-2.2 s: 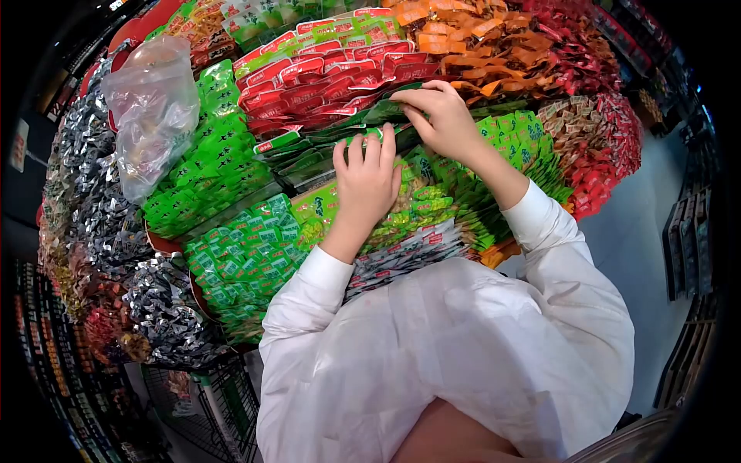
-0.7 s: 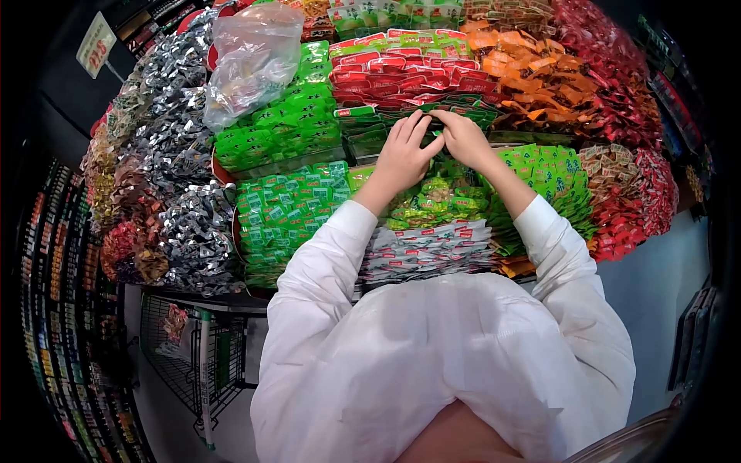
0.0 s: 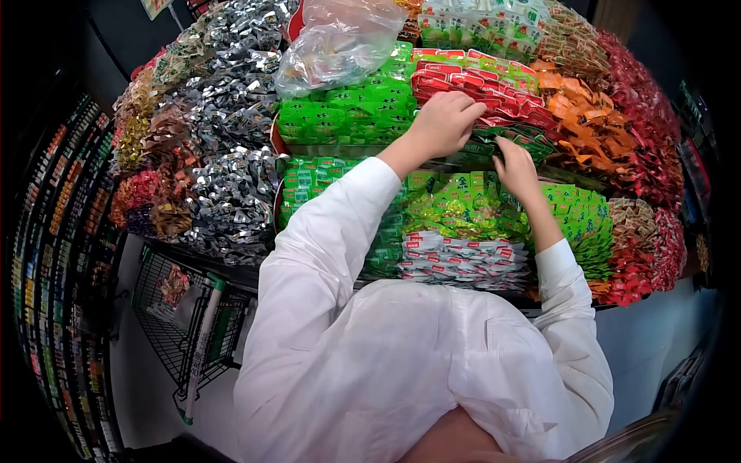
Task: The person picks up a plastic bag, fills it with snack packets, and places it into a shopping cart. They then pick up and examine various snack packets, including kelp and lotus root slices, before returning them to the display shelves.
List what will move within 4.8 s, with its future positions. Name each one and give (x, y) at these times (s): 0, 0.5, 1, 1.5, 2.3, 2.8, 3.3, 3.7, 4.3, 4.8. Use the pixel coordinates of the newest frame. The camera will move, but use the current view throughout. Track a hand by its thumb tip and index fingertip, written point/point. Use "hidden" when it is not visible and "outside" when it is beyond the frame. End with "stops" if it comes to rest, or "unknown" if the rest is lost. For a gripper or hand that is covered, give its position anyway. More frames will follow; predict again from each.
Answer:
clear plastic bag: (339, 42) (340, 35) (337, 47) (335, 46) (336, 43) (334, 40) (347, 49) (342, 44) (351, 64) (359, 69)
yellow and silver snack packet: hidden hidden hidden hidden hidden hidden hidden hidden (347, 6) (365, 33)
left hand: (471, 126)/(483, 107) (326, 72)/(294, 62) (308, 86)/(298, 75) (305, 87)/(279, 64) (317, 76)/(288, 63) (313, 74)/(289, 58) (299, 76)/(303, 75) (292, 41)/(301, 37) (323, 70)/(324, 56) (325, 58)/(325, 47)
right hand: (496, 157)/(497, 139) outside (330, 76)/(313, 69) (322, 81)/(304, 70) (319, 59)/(315, 53) (325, 49)/(315, 26) (337, 53)/(330, 36) (331, 48)/(321, 19) outside (353, 34)/(371, 15)

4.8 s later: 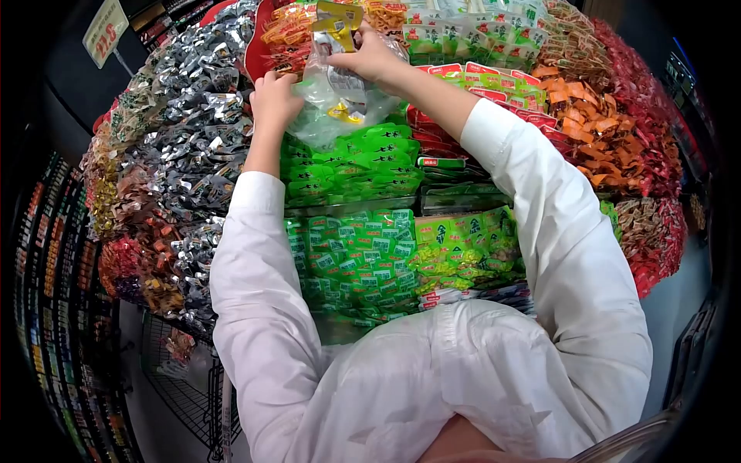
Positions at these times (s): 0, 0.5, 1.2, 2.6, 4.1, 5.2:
clear plastic bag: (338, 102) (353, 80) (335, 76) stops
yellow and silver snack packet: (342, 58) (382, 20) (539, 203) (625, 266) (241, 374) (143, 350)
yellow and silver snack packet: hidden hidden hidden hidden (281, 317) (135, 321)
left hand: (295, 95)/(294, 80) (345, 116)/(310, 83) (502, 235)/(505, 210) (617, 257)/(614, 250) (242, 390)/(243, 340) (134, 355)/(138, 330)
right hand: (327, 63)/(345, 32) outside (549, 200)/(526, 175) (630, 269)/(622, 251) (262, 312)/(255, 286) (135, 320)/(137, 314)

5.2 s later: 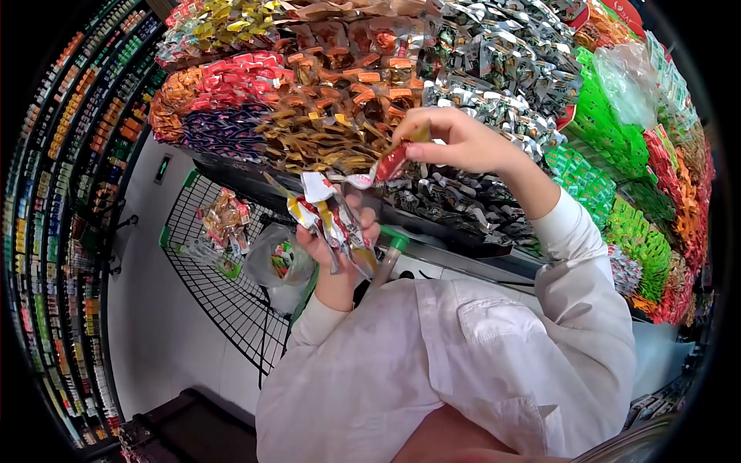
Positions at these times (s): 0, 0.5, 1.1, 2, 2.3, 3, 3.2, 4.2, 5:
yellow and silver snack packet: (330, 222) (269, 215) (198, 167) (207, 38) (229, 5) (235, 24) (233, 21) (216, 32) (216, 47)
yellow and silver snack packet: (390, 160) (271, 123) (199, 117) outside outside outside outside hidden hidden
yellow and silver snack packet: hidden hidden hidden hidden hidden hidden hidden (210, 1) (227, 30)
left hand: (289, 231)/(334, 182) (257, 236)/(282, 170) (195, 180)/(212, 147) (200, 49)/(213, 29) (226, 7)/(236, 7) (219, 36)/(233, 25) (221, 32)/(236, 18) (204, 11)/(223, 7) (228, 34)/(234, 28)
right hand: (409, 157)/(397, 147) (266, 102)/(279, 102) (194, 108)/(204, 107) outside outside (243, 0)/outside (245, 2)/(246, 0) outside (228, 39)/(219, 34)

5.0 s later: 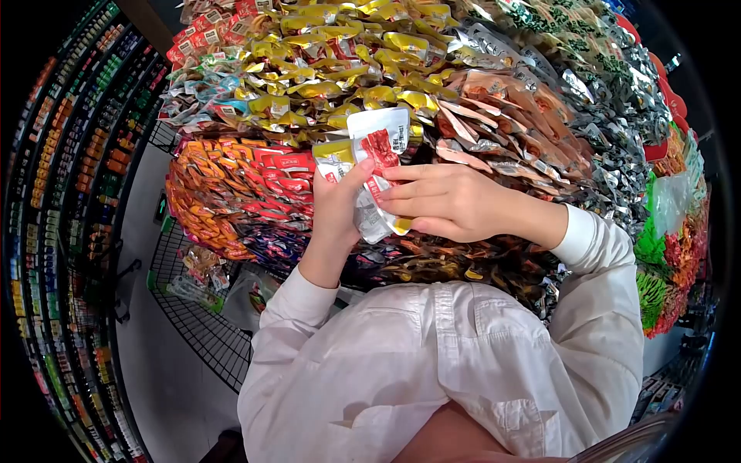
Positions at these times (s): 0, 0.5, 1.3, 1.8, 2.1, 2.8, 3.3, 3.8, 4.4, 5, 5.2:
yellow and silver snack packet: (345, 179) (336, 179) (309, 59) (309, 66) (318, 69) hidden hidden (281, 27) (353, 198) (357, 188) (357, 198)
yellow and silver snack packet: (382, 164) (410, 180) (336, 26) (357, 17) (340, 34) (337, 21) (339, 41) hidden hidden hidden hidden
yellow and silver snack packet: hidden hidden hidden hidden hidden hidden hidden hidden (387, 114) (385, 126) (382, 142)
left hand: (372, 163)/(368, 141) (365, 175)/(351, 148) (311, 69)/(313, 44) (310, 79)/(313, 61) (312, 80)/(310, 62) (309, 50)/(317, 43) (320, 59)/(322, 53) (308, 22)/(303, 3) (359, 156)/(365, 115) (364, 163)/(344, 112) (381, 170)/(374, 155)
right hand: (418, 215)/(393, 196) (411, 174)/(389, 148) (350, 35)/(340, 27) (374, 15)/(370, 7) (352, 39)/(346, 28) (351, 37)/(342, 23) (361, 48)/(359, 48) (338, 32)/(329, 2) (401, 71)/(380, 80) (406, 168)/(398, 178) (415, 143)/(402, 153)

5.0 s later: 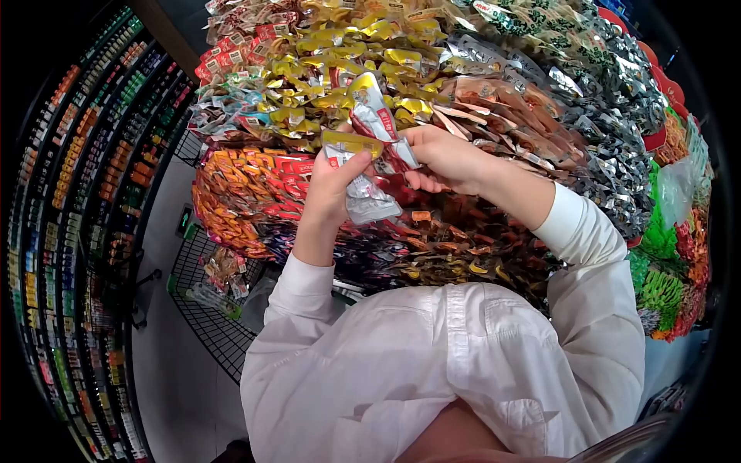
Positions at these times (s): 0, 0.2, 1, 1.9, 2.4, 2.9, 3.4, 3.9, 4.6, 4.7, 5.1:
yellow and silver snack packet: (360, 177) (361, 187) (275, 70) (279, 73) (278, 79) (272, 80) (275, 79) (278, 79) (358, 80) (366, 77) (355, 120)
yellow and silver snack packet: (381, 124) (380, 139) (384, 26) (358, 67) (357, 60) (355, 72) (346, 71) (352, 72) hidden hidden hidden
left hand: (364, 154)/(349, 116) (380, 162)/(375, 151) (343, 75)/(347, 53) (343, 77)/(338, 53) (350, 78)/(336, 42) (342, 91)/(337, 47) (344, 89)/(340, 52) (348, 89)/(344, 52) (312, 30)/(350, 18) (315, 36)/(349, 22) (326, 87)/(355, 74)
right hand: (401, 159)/(394, 166) (408, 138)/(398, 148) (395, 18)/(395, 7) (365, 62)/(358, 52) (370, 55)/(375, 45) (369, 65)/(374, 56) (362, 71)/(376, 63) (375, 83)/(380, 78) (350, 86)/(343, 62) (355, 88)/(348, 61) (390, 129)/(347, 119)

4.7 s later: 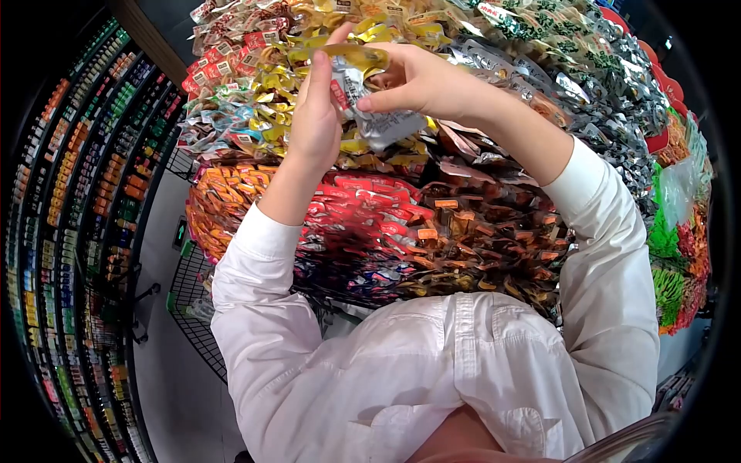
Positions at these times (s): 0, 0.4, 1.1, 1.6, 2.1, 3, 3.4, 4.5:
yellow and silver snack packet: (370, 95) (360, 144) (383, 109) (374, 135) (385, 171) (345, 66) (336, 77) hidden
left hand: (311, 48)/(348, 29) (326, 107)/(358, 90) (371, 148)/(359, 116) (324, 129)/(321, 113) (356, 109)/(352, 89) (325, 103)/(324, 96) (320, 102)/(320, 90) (328, 104)/(326, 85)
right hand: (359, 108)/(349, 75) (398, 153)/(351, 145) (401, 84)/(403, 86) (416, 141)/(411, 131) (400, 156)/(381, 131) (355, 70)/(342, 51) (350, 85)/(331, 66) (361, 87)/(347, 77)

